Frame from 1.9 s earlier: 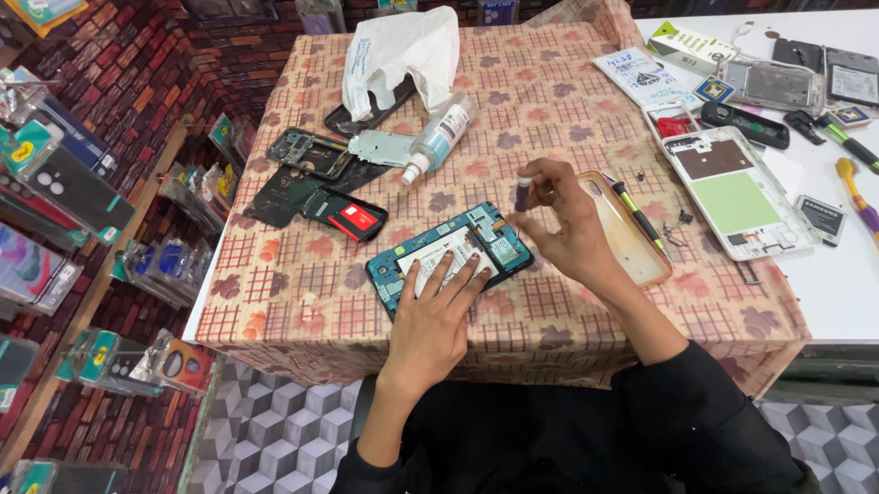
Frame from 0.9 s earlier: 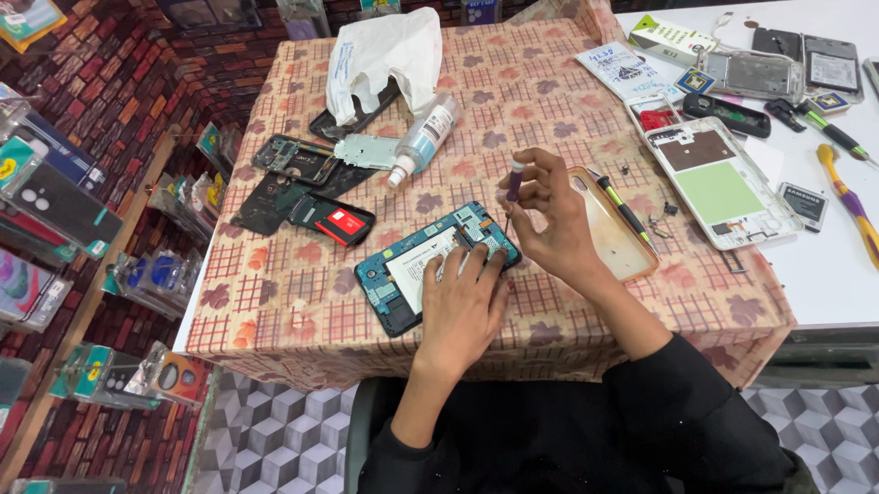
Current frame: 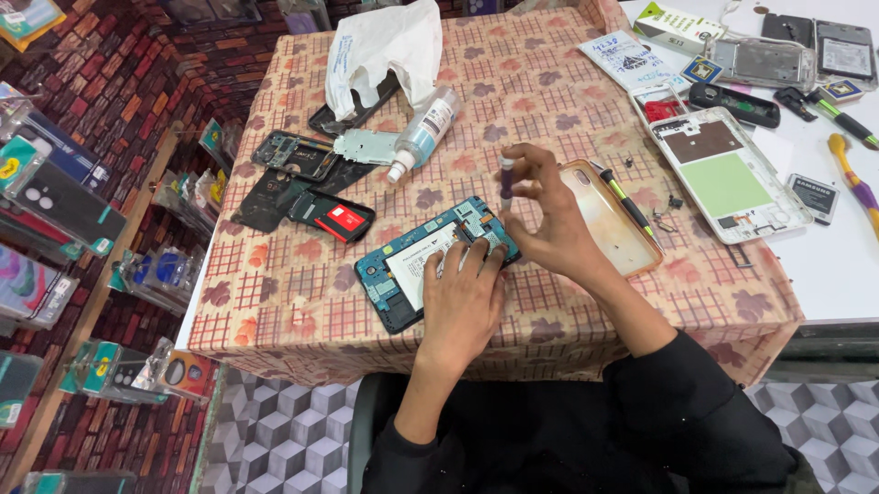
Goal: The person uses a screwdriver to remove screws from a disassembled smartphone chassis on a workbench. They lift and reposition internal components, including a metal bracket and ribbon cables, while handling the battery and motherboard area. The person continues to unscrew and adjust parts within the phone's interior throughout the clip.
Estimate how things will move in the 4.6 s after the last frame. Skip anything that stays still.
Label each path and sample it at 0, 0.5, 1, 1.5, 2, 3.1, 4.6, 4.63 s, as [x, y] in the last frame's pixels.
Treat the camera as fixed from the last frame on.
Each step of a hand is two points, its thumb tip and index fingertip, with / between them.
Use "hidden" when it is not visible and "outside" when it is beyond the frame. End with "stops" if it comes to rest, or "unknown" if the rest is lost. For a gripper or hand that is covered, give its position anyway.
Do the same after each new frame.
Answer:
purple-handled screwdriver with white cap: [505, 188] [504, 203] [548, 195] [590, 188] [478, 140] [482, 145] stops
right hand: [505, 210]/[510, 154] [513, 228]/[517, 213] [525, 248]/[508, 224] [592, 198]/[594, 188] [470, 151]/[484, 98] [474, 156]/[487, 111] [478, 163]/[487, 121] [478, 163]/[487, 120]

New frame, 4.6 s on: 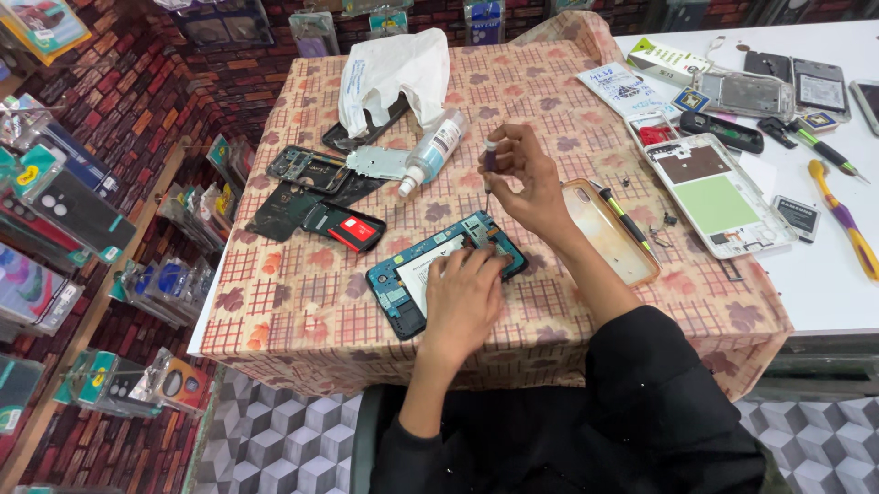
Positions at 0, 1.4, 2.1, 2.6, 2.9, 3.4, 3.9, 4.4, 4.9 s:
purple-handled screwdriver with white cap: [489, 165] [490, 166] [533, 133] [517, 151] [511, 154] [511, 153] [502, 159] [492, 173] [489, 174]
left hand: [497, 280]/[505, 260] [487, 212]/[479, 211] [479, 217]/[475, 204] [483, 208]/[477, 201] [485, 211]/[480, 204] stops
right hand: [484, 179]/[493, 139] [482, 172]/[499, 139] [521, 133]/[556, 102] [506, 150]/[536, 117] [500, 158]/[526, 122] [499, 157]/[527, 122] [488, 167]/[511, 131] [490, 176]/[499, 147] [483, 180]/[493, 149]

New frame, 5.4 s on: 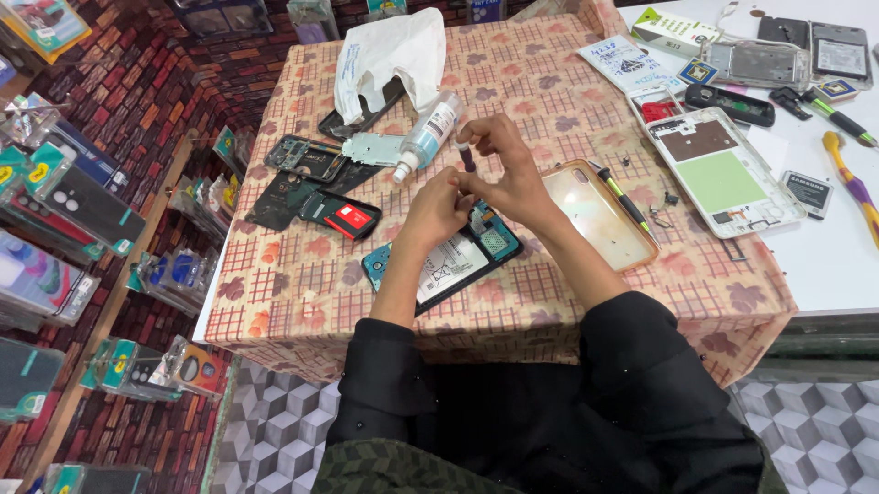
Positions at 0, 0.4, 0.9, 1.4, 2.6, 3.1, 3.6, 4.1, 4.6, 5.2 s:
purple-handled screwdriver with white cap: [468, 162] [477, 152] [482, 153] [508, 129] [515, 128] [597, 89] [631, 91] [564, 114] [504, 152] [509, 151]
blue C-shaped motherboard: [387, 252] [387, 252] [387, 252] [387, 252] [387, 252] [387, 252] [387, 252] [387, 252] [387, 252] [405, 232]
left hand: [473, 199]/[464, 189] [479, 198]/[471, 196] [480, 198]/[471, 191] [476, 191]/[469, 188] [479, 198]/[473, 186] [479, 190]/[469, 177] [578, 211]/[587, 202] [447, 253]/[426, 215] [416, 317]/[382, 232] [411, 305]/[368, 239]
right hand: [466, 173]/[469, 139] [471, 163]/[481, 125] [478, 156]/[490, 124] [508, 124]/[533, 95] [512, 126]/[533, 96] [602, 79]/[651, 54] [639, 84]/[687, 67] [561, 95]/[602, 73] [493, 144]/[521, 118] [504, 135]/[533, 115]

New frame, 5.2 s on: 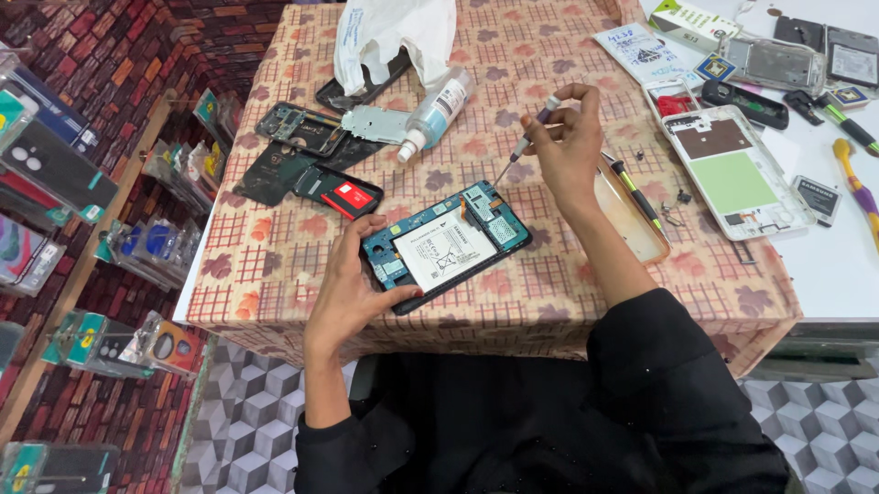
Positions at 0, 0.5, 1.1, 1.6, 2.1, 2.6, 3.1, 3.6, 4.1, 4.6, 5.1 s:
purple-handled screwdriver with white cap: [529, 134] [528, 137] [553, 128] [508, 164] [554, 146] [569, 151] [563, 153] [561, 153] [509, 238] [467, 339] [472, 302]
blue C-shaped motherboard: [429, 214] [425, 204] [424, 197] [397, 183] [450, 106] [490, 51] [481, 63] [471, 70] [219, 280] [135, 407] [261, 377]
black device chassis with white battery: [445, 247] [445, 247] [445, 247] [445, 247] [445, 247] [450, 240] [453, 252] [459, 261] [433, 268] stops
left hand: [418, 292]/[376, 219] [414, 276]/[375, 208] [413, 273]/[384, 218] [401, 265]/[316, 233] [352, 233]/[349, 207] [371, 248]/[374, 235] [379, 272]/[379, 269] [399, 291]/[397, 284] [289, 287]/[278, 255] [196, 313]/[229, 322] [390, 287]/[386, 286]
right hand: [526, 118]/[558, 98] [526, 124]/[559, 104] [566, 94]/[584, 78] [470, 184]/[472, 169] [534, 114]/[537, 108] [559, 108]/[555, 109] [552, 110]/[549, 113] [549, 108]/[545, 110] [478, 233]/[487, 222] [431, 350]/[442, 318] [444, 294]/[445, 292]

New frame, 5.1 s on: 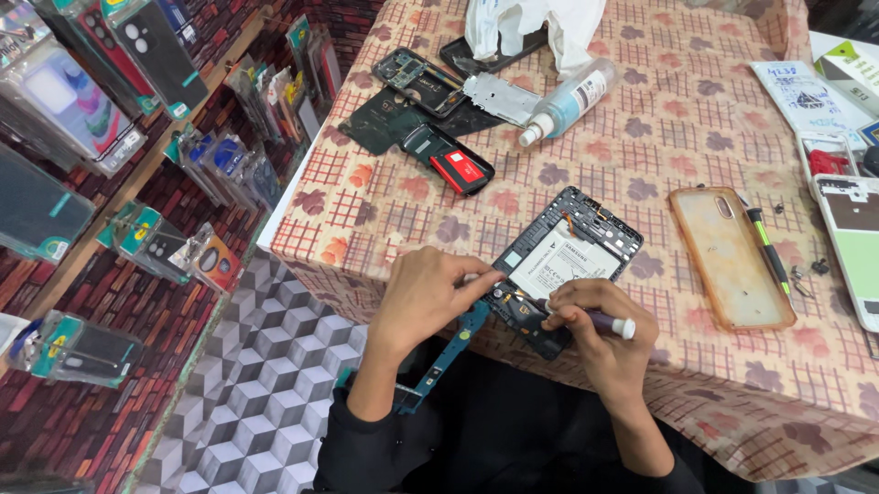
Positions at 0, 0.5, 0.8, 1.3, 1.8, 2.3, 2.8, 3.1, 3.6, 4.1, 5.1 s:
purple-handled screwdriver with white cap: [591, 318] [581, 341] [563, 360] [542, 378] [533, 381] [580, 388] [558, 385] [556, 383] [560, 382] [625, 364] [615, 347]
blue C-shaped motherboard: [448, 357] [445, 357] [445, 359] [443, 359] [443, 363] [463, 371] [470, 369] [471, 369] [470, 371] [490, 367] [488, 365]
black device chassis with white battery: [563, 270] [563, 270] [563, 270] [563, 270] [562, 268] [578, 257] [583, 262] stops
left hand: [499, 276]/[489, 273] [494, 288]/[492, 280] [495, 289]/[493, 278] [494, 289]/[494, 278] [496, 291]/[496, 283] [528, 296]/[522, 290] [530, 299]/[523, 294] [529, 298]/[524, 292] [532, 299]/[532, 290] [529, 294]/[527, 287] [523, 298]/[528, 290]
right hand: [561, 301]/[560, 299] [546, 324]/[551, 312] [532, 342]/[543, 332] [502, 358]/[535, 351] [521, 331]/[535, 353] [569, 337]/[584, 364] [545, 338]/[564, 362] [542, 336]/[562, 354] [533, 340]/[562, 351] [598, 329]/[618, 344] [587, 316]/[603, 322]

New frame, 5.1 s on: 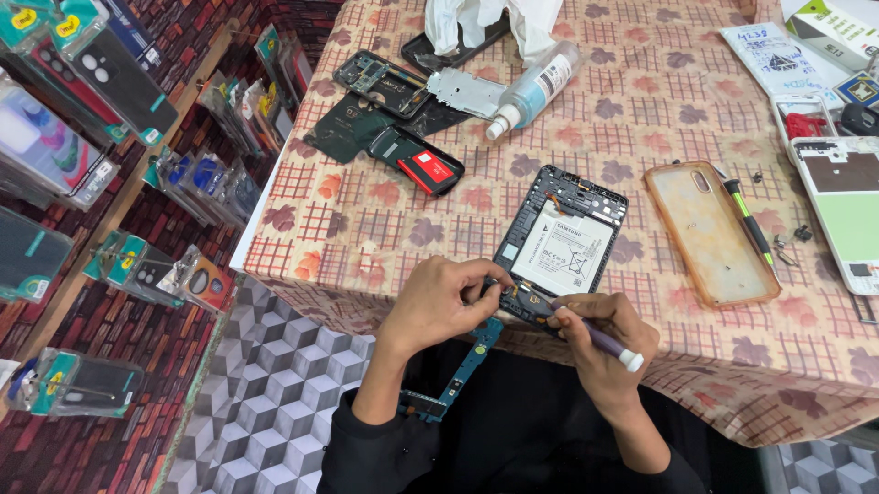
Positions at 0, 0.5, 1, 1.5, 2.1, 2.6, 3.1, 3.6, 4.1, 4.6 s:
purple-handled screwdriver with white cap: [593, 335] [588, 348] [585, 354] [603, 347] [650, 346] [595, 418] [719, 388] [727, 386] [588, 235] [572, 225]
blue C-shaped motherboard: [468, 365] [466, 364] [468, 365] [476, 371] [483, 371] [519, 355] [586, 332] [492, 217] [488, 207] [478, 213]
left hand: [497, 294]/[502, 286] [494, 295]/[509, 287] [496, 299]/[510, 291] [493, 300]/[504, 293] [486, 287]/[496, 282] [435, 272]/[430, 278] [505, 312]/[509, 298] [457, 250]/[444, 223] [498, 272]/[479, 219] [484, 289]/[464, 227]
right hand: [563, 306]/[580, 310] [553, 319]/[575, 331] [555, 315]/[577, 342] [583, 309]/[594, 339] [647, 319]/[626, 312] [542, 385]/[555, 369] [678, 339]/[683, 335] [714, 329]/[703, 293] [571, 214]/[582, 205] [557, 214]/[566, 199]

